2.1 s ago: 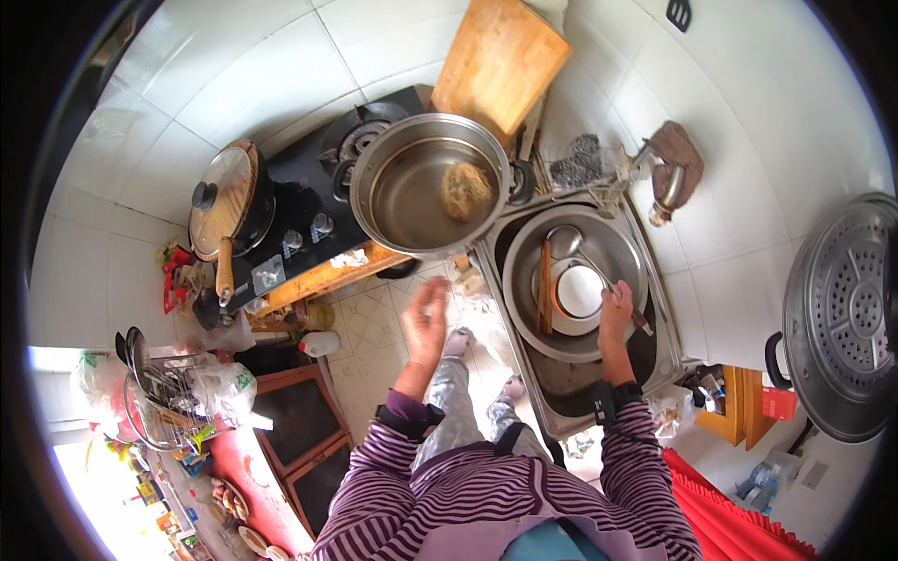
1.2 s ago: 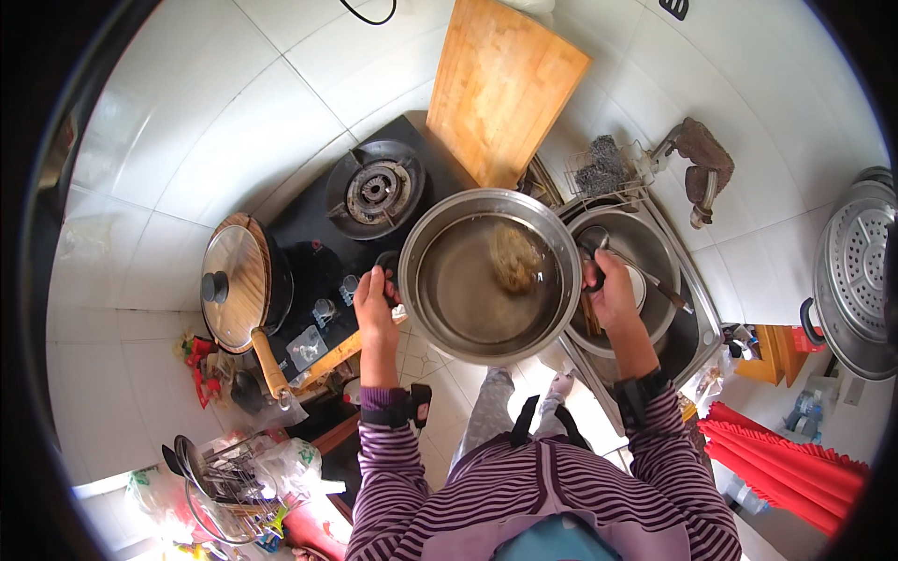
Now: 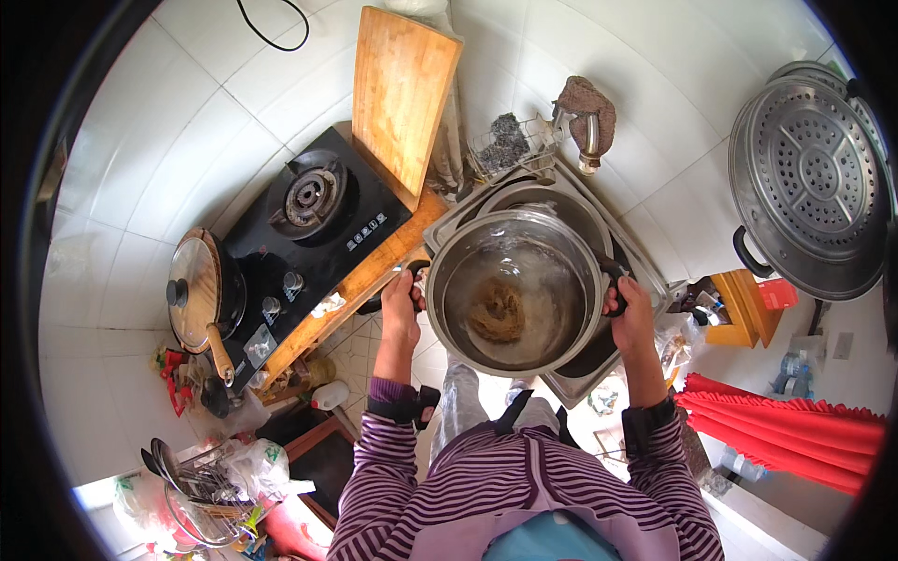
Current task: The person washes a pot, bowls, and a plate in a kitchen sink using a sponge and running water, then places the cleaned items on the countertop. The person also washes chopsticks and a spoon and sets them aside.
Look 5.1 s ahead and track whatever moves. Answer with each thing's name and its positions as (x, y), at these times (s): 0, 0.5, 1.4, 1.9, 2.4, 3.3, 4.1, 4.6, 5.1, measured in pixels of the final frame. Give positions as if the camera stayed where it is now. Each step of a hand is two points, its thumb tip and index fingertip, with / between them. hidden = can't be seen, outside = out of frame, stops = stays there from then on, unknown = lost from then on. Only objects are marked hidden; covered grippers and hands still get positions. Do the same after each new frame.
steel pot with black handles: (515, 292) (526, 299) (616, 305) (629, 308) (620, 291) (623, 282) (618, 271) (603, 282) (614, 278)
tan loofah sponge: (497, 311) (497, 311) (497, 311) (497, 311) (497, 311) (497, 311) (497, 311) (592, 276) (573, 243)
left hand: (405, 270)/(419, 275) (418, 273)/(431, 281) (527, 277)/(540, 278) (552, 282)/(562, 281) (549, 280)/(553, 275) (571, 285)/(563, 279) (578, 290)/(557, 268) (601, 310)/(617, 275) (575, 253)/(576, 236)
right hand: (622, 277)/(617, 286) (629, 287)/(625, 296) (730, 301)/(717, 302) (730, 297)/(718, 290) (721, 272)/(708, 270) (712, 252)/(696, 247) (709, 242)/(703, 226) (700, 259)/(693, 239) (701, 261)/(698, 244)

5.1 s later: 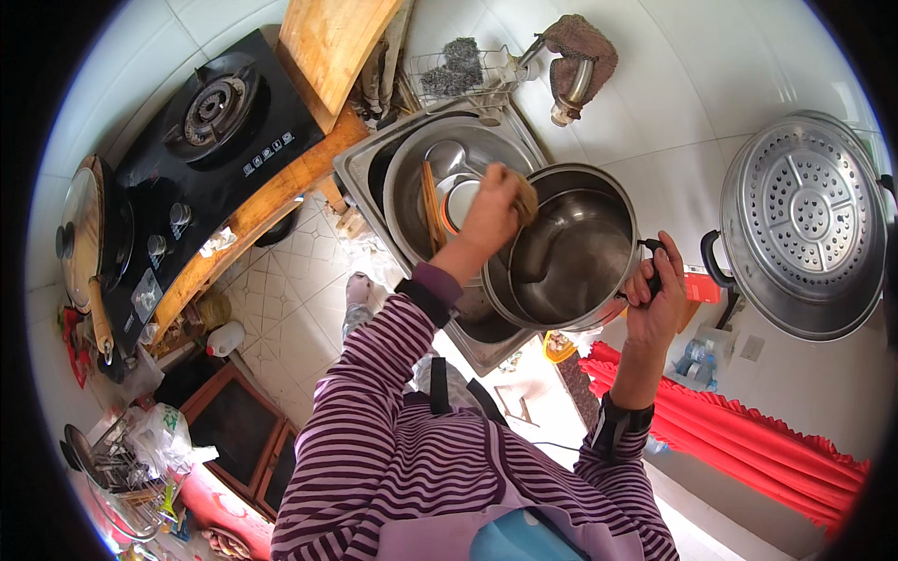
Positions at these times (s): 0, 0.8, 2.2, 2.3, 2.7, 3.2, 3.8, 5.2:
steel pot with black handles: (561, 248) (557, 229) (529, 224) (525, 223) (509, 219) (508, 214) (527, 199) (635, 248)
tan loofah sponge: (522, 199) (440, 160) stops
left hand: (511, 208)/(517, 190) (504, 263)/(507, 251) (503, 272)/(510, 263) (498, 273)/(505, 264) (488, 275)/(497, 265) (485, 273)/(494, 262) (502, 253)/(513, 240) (569, 236)/(561, 196)
right hand: (663, 253)/(662, 233) (628, 241)/(637, 214) (433, 342)/(419, 306) (428, 347)/(414, 311) (421, 363)/(402, 330) (431, 370)/(410, 337) (513, 330)/(502, 295) (612, 464)/(616, 470)

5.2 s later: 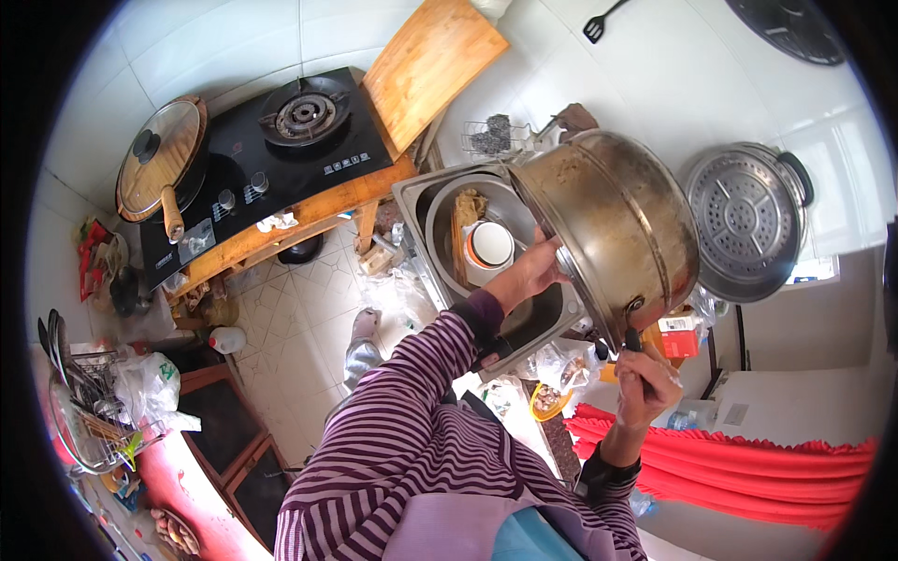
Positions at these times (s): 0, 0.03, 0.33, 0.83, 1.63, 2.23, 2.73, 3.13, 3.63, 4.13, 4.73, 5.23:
steel pot with black handles: (608, 230) (614, 232) (643, 241) (623, 224) (412, 102) (328, 79) (313, 80) (306, 84) stops
left hand: (566, 242)/(561, 223) (570, 241)/(565, 223) (595, 232)/(577, 220) (569, 222)/(548, 202) (342, 147)/(341, 121) (268, 117)/(266, 90) (253, 111)/(257, 93) (251, 106)/(253, 89) (245, 104)/(236, 92) (340, 115)/(325, 93) (367, 130)/(366, 99) (464, 245)/(448, 225)
right hand: (612, 366)/(616, 355) (620, 369)/(625, 359) (649, 387)/(654, 376) (682, 336)/(682, 313) (544, 98)/(532, 86) (422, 59)/(436, 68) (393, 54)/(406, 64) (378, 64)/(389, 74) (374, 76)/(382, 89) (393, 164)/(398, 158) (496, 305)/(488, 305) (496, 309)/(489, 307)

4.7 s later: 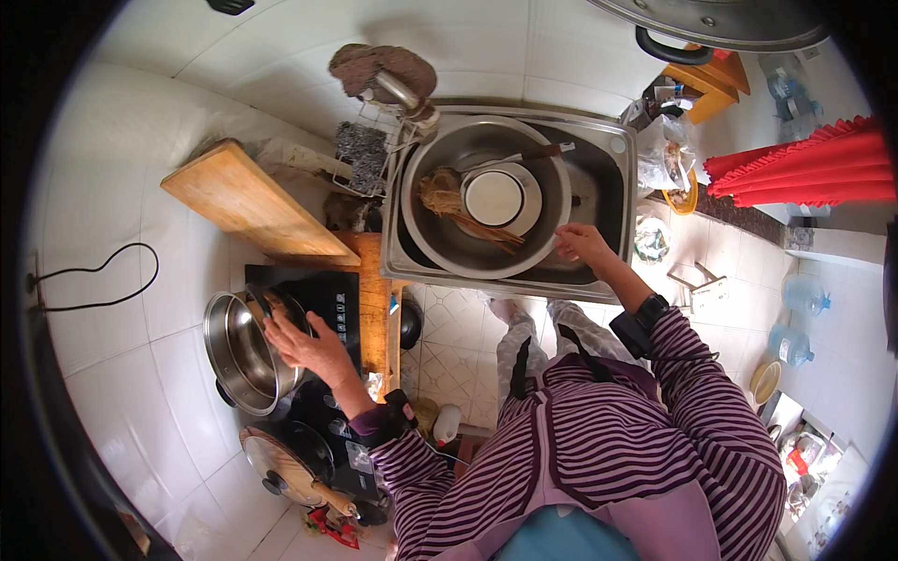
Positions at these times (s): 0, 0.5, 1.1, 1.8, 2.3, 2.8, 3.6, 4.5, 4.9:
small white bowl: (494, 198) (494, 198) (494, 198) (493, 200) (493, 192) (482, 203) (477, 204) (473, 215) (453, 217)
left hand: (311, 313)/(277, 310) (477, 224)/(449, 222) (480, 222)/(468, 217) (480, 220)/(461, 202) (485, 217)/(476, 197) (479, 223)/(471, 203) (472, 224)/(461, 208) (435, 218)/(452, 206) (437, 230)/(447, 220)
right hand: (560, 232)/(554, 235) (564, 233)/(558, 232) (564, 241)/(556, 240) (560, 238)/(552, 238) (522, 230)/(507, 212) (512, 242)/(502, 235) (492, 245)/(483, 235) (505, 200)/(486, 201) (499, 186)/(498, 189)

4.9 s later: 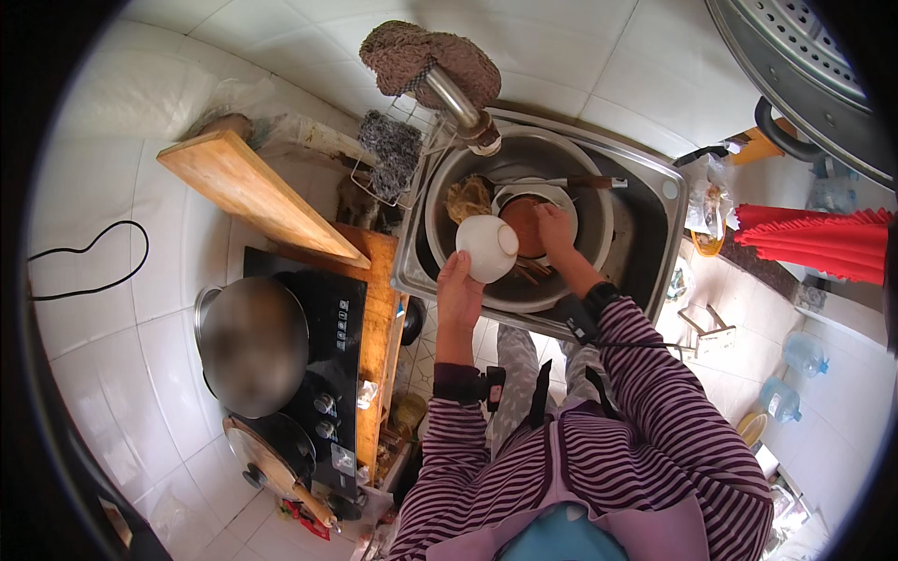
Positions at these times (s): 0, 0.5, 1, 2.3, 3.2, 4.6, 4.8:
small white bowl: (485, 248) (492, 226) (529, 234) (506, 248) (535, 233) (339, 297) (330, 306)
left hand: (462, 251)/(474, 241) (487, 242)/(494, 231) (509, 256)/(519, 235) (498, 252)/(507, 242) (515, 245)/(527, 225) (372, 317)/(372, 305) (359, 323)/(359, 313)
right hand: (534, 205)/(531, 207) (486, 249)/(475, 234) (531, 200)/(511, 206) (528, 204)/(522, 214) (544, 184)/(517, 193) (539, 264)/(537, 246) (539, 259)/(540, 251)

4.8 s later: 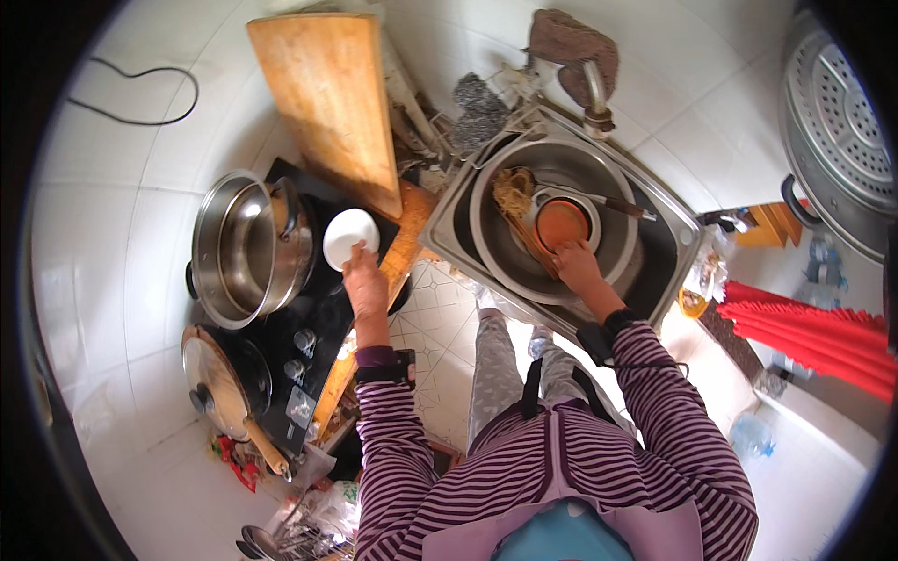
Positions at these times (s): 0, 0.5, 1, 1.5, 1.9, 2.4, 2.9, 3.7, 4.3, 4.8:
orange bowl with colorful stripes: (561, 226) (561, 228) (557, 226) (549, 234) (543, 232) (550, 233) (536, 232) (549, 228) (533, 227) (555, 215)
left hand: (371, 268)/(374, 257) (394, 248)/(376, 234) (539, 241)/(538, 227) (528, 250)/(533, 241) (523, 248)/(522, 233) (524, 248)/(515, 234) (518, 242)/(505, 233) (502, 224)/(523, 216) (504, 238)/(511, 227) (538, 236)/(544, 224)
right hand: (555, 263)/(557, 256) (557, 269)/(556, 261) (558, 266)/(556, 257) (543, 275)/(540, 262) (532, 275)/(532, 262) (530, 274)/(530, 266) (526, 274)/(524, 263) (573, 233)/(554, 227) (561, 217)/(547, 218) (526, 229)/(522, 214)

